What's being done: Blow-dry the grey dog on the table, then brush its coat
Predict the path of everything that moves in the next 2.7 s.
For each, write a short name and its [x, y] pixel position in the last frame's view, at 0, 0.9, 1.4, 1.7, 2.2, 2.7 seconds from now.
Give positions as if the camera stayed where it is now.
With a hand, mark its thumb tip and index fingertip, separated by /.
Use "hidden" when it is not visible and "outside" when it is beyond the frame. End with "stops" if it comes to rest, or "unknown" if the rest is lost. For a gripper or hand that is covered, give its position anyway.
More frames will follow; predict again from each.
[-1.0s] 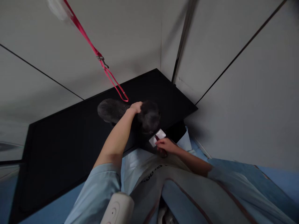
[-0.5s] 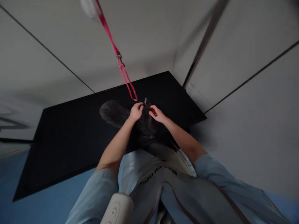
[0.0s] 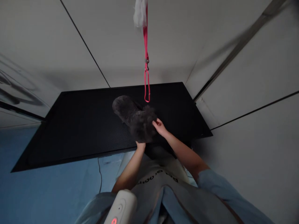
red-handled slicker brush: [161, 116] [161, 126] [162, 125] [155, 133] [162, 122] [172, 155]
right hand: [152, 120]/[150, 118] [160, 127]/[161, 126] [166, 123]/[166, 123] [161, 125]/[162, 125] [161, 122]/[162, 121] [169, 148]/[160, 151]

